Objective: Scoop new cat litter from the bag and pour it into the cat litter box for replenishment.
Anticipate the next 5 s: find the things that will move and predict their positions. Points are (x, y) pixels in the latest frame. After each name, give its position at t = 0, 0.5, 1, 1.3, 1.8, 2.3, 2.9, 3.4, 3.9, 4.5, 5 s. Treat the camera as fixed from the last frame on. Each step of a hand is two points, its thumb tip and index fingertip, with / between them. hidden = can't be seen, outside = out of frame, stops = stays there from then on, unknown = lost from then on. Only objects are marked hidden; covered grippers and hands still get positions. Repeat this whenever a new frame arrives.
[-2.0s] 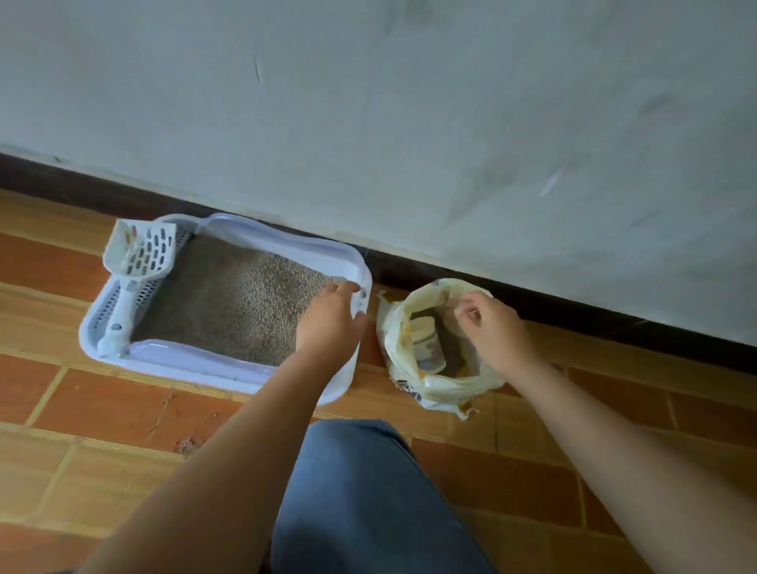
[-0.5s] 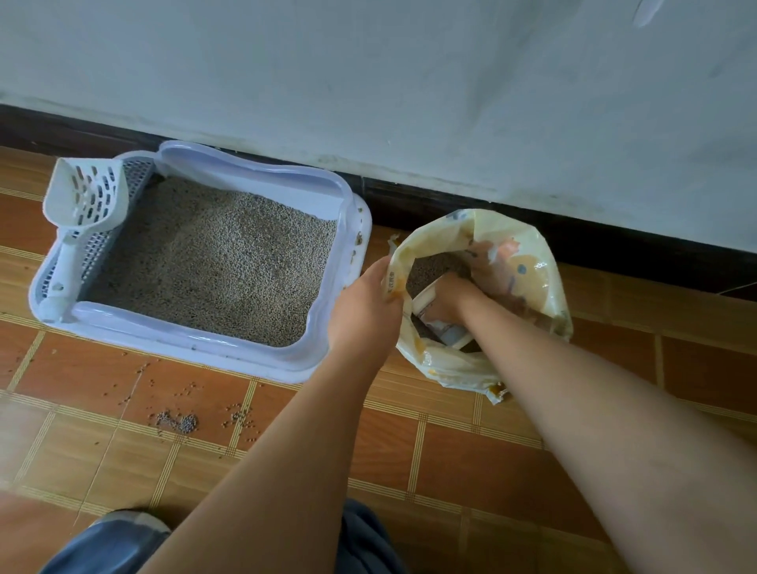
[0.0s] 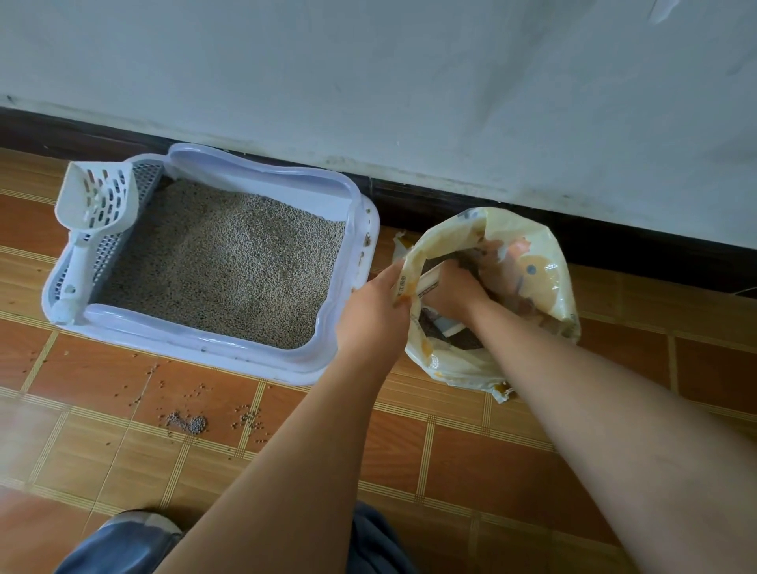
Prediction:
white paper cup: (438, 302) (441, 290) (484, 272) (498, 244) (334, 162) (237, 215) (255, 253) (248, 260) (233, 247) (241, 242) (379, 161)
left hand: (405, 293)/(412, 259) (402, 289)/(401, 257) (395, 290)/(392, 266) (388, 300)/(392, 263) (221, 294)/(219, 271) (191, 317)/(181, 304) (195, 310)/(181, 297) (194, 313)/(191, 303) (196, 313)/(195, 305) (195, 310)/(195, 297) (199, 313)/(199, 299)
right hand: (423, 292)/(432, 284) (422, 303)/(435, 267) (456, 294)/(493, 237) (466, 268)/(510, 206) (317, 203)/(352, 126) (235, 251)/(245, 187) (274, 275)/(250, 221) (283, 273)/(229, 229) (271, 259)/(207, 221) (264, 265)/(231, 206) (363, 189)/(425, 107)

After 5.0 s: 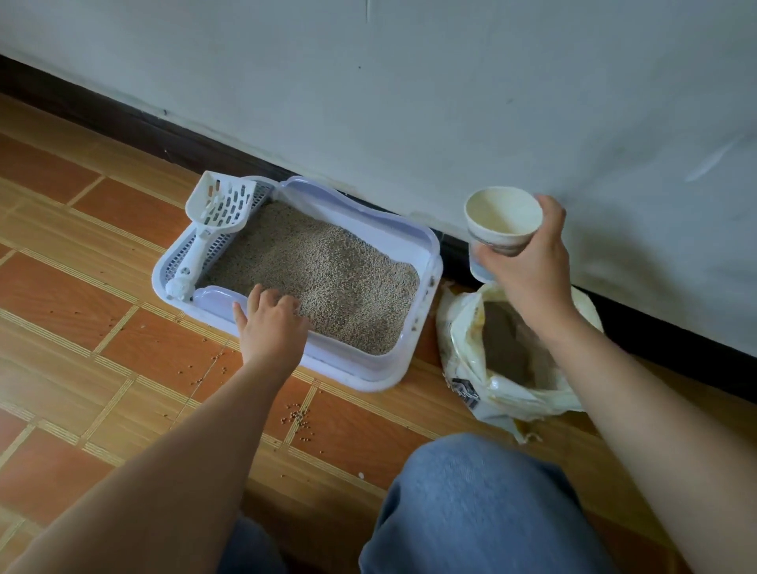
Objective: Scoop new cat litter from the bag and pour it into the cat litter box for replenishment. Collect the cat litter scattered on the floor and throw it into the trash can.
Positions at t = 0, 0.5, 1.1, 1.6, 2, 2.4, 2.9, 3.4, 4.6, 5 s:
white paper cup: (502, 227) (513, 338) (496, 343) (494, 324) hidden hidden hidden hidden hidden hidden
handful of grey litter pellets: (242, 409) (242, 409) (242, 409) (242, 409) (242, 409) (242, 409) (242, 409) (242, 409) (242, 409) (230, 394)
left hand: (297, 312)/(293, 301) (298, 316)/(294, 315) (299, 315)/(297, 316) (257, 309)/(246, 285) (184, 372)/(176, 354) (210, 433)/(199, 413) (223, 426)/(197, 397) (188, 426)/(156, 404) (187, 425)/(167, 387) (176, 412)/(158, 379)
right hand: (475, 243)/(531, 198) (493, 348)/(536, 306) (507, 311)/(514, 323) (325, 252)/(318, 229) (245, 334)/(235, 322) (297, 431)/(294, 386) (297, 439)/(316, 394) (249, 417)/(268, 372) (246, 417)/(253, 366) (212, 396)/(220, 354)

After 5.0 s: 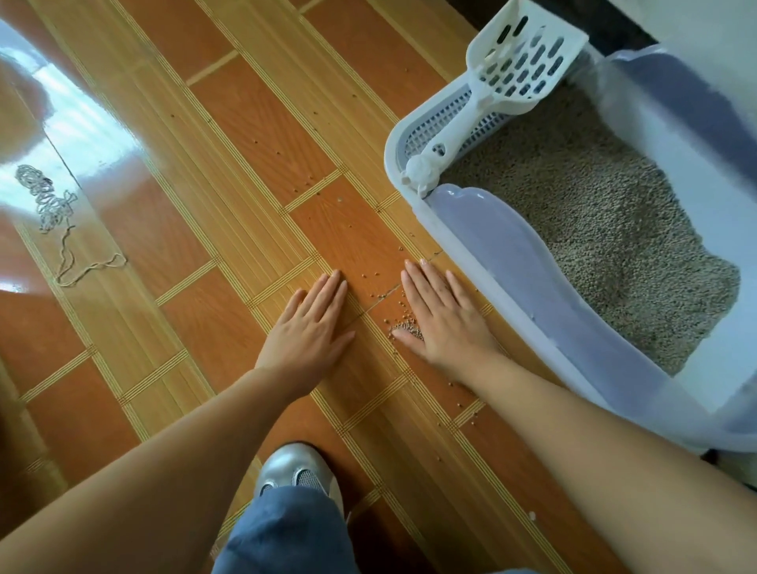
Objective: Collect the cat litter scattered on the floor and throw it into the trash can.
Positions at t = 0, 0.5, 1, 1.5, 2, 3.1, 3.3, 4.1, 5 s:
handful of grey litter pellets: (407, 328) (394, 286) (412, 297) (411, 296) (401, 293) (395, 288) (389, 293) (335, 261) (309, 274)
left hand: (356, 327)/(342, 273) (352, 285)/(340, 237) (378, 271)/(372, 225) (368, 293)/(386, 259) (345, 272)/(341, 235) (340, 260)/(337, 231) (340, 262)/(338, 231) (320, 237)/(345, 242) (318, 260)/(336, 248)
right hand: (392, 323)/(410, 272) (397, 284)/(396, 246) (422, 321)/(456, 280) (404, 323)/(447, 291) (393, 308)/(433, 277) (392, 297)/(422, 273) (395, 301)/(417, 295) (340, 226)/(347, 234) (394, 244)/(396, 241)

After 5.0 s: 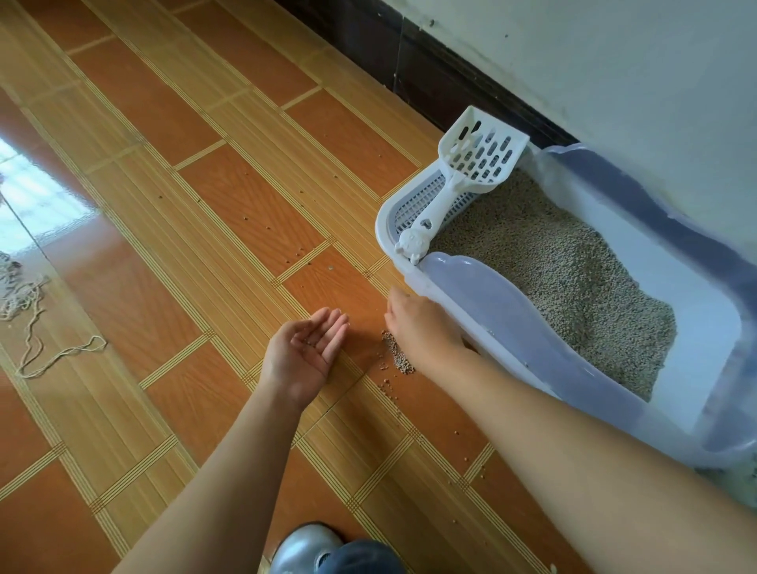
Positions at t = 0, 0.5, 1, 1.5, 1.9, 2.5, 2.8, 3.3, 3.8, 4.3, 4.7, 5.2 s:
handful of grey litter pellets: (307, 341) (288, 341) (300, 349) (297, 345) (293, 346) (309, 341) (304, 340) (295, 340) (296, 329) (307, 341) (304, 345) (296, 348)
left hand: (315, 326)/(333, 314) (292, 324)/(316, 312) (303, 329)/(327, 320) (296, 325)/(324, 318) (295, 326)/(321, 318) (302, 317)/(335, 311) (307, 317)/(339, 302) (292, 320)/(322, 307) (294, 309)/(324, 298) (305, 322)/(336, 311) (303, 326)/(334, 313) (294, 326)/(326, 313)
right hand: (389, 306)/(389, 303) (385, 325)/(385, 319) (415, 335)/(428, 330) (377, 361)/(412, 356) (411, 390)/(418, 389) (367, 321)/(364, 313) (312, 320)/(313, 303) (359, 278)/(363, 277) (395, 315)/(388, 308) (415, 368)/(432, 372) (381, 369)/(419, 371) (406, 408)/(410, 400)

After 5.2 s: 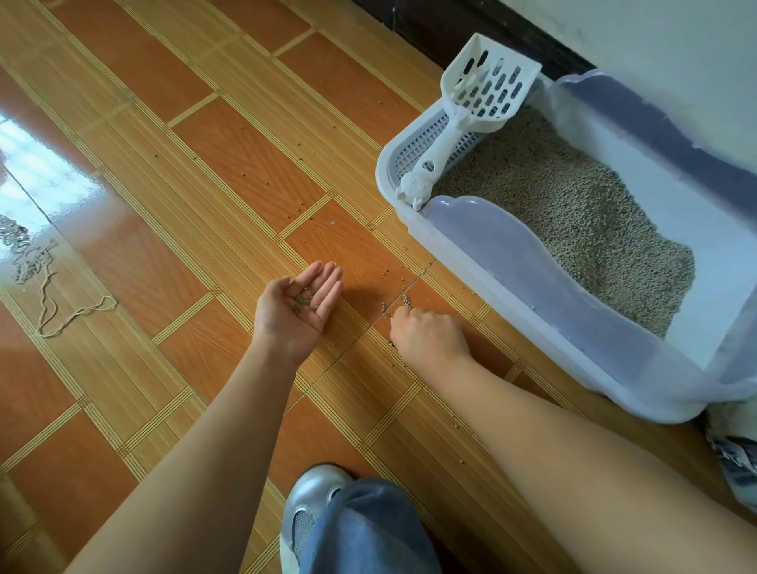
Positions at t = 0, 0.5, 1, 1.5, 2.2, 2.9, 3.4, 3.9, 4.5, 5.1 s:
handful of grey litter pellets: (300, 302) (308, 300) (304, 297) (300, 293) (294, 296) (299, 286) (281, 278) (253, 254) outside hidden
left hand: (298, 280)/(329, 265) (302, 278)/(333, 267) (317, 274)/(341, 258) (296, 273)/(319, 261) (294, 274)/(318, 262) (296, 267)/(318, 254) (281, 257)/(303, 243) (249, 229)/(270, 210) outside unknown
right hand: (413, 359)/(417, 350) (401, 294)/(399, 289) (307, 276)/(317, 263) (379, 261)/(394, 256) (391, 347)/(421, 318) (421, 336)/(419, 335) (392, 272)/(406, 287) (366, 207)/(378, 217) outside unknown

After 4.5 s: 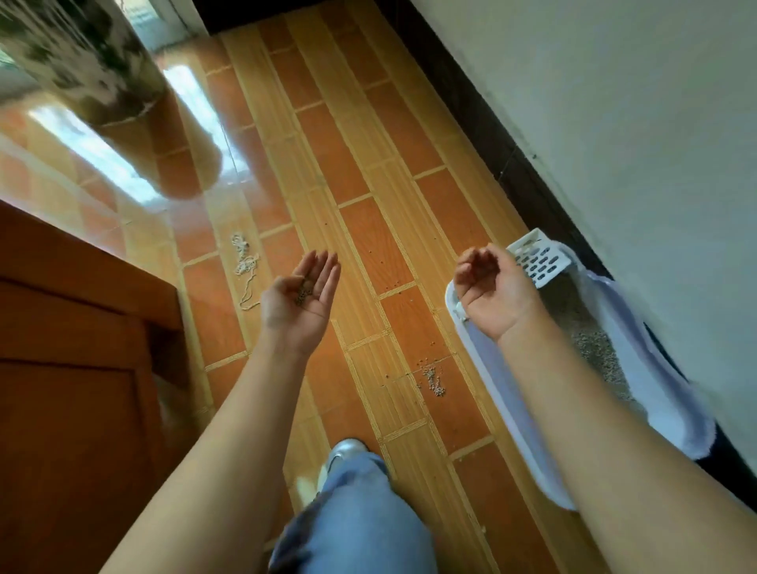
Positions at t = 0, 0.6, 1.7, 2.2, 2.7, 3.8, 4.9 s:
handful of grey litter pellets: (304, 291) hidden hidden outside outside outside hidden

